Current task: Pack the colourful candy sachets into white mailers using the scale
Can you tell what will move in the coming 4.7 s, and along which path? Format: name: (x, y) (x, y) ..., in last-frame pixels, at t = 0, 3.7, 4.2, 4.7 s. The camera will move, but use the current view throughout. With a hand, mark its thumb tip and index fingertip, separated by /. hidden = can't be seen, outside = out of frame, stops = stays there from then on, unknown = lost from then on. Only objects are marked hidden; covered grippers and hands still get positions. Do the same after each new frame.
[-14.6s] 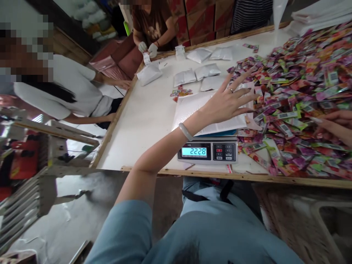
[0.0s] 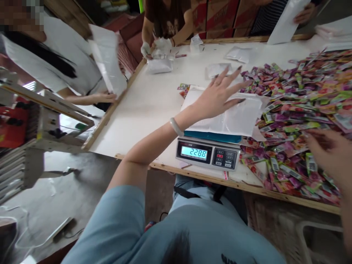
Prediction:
white bubble mailer: (223, 112) (163, 104) (151, 105) (151, 105)
left hand: (238, 99)/(248, 82) (210, 104)/(205, 77) (183, 108)/(183, 90) (189, 102)/(190, 86)

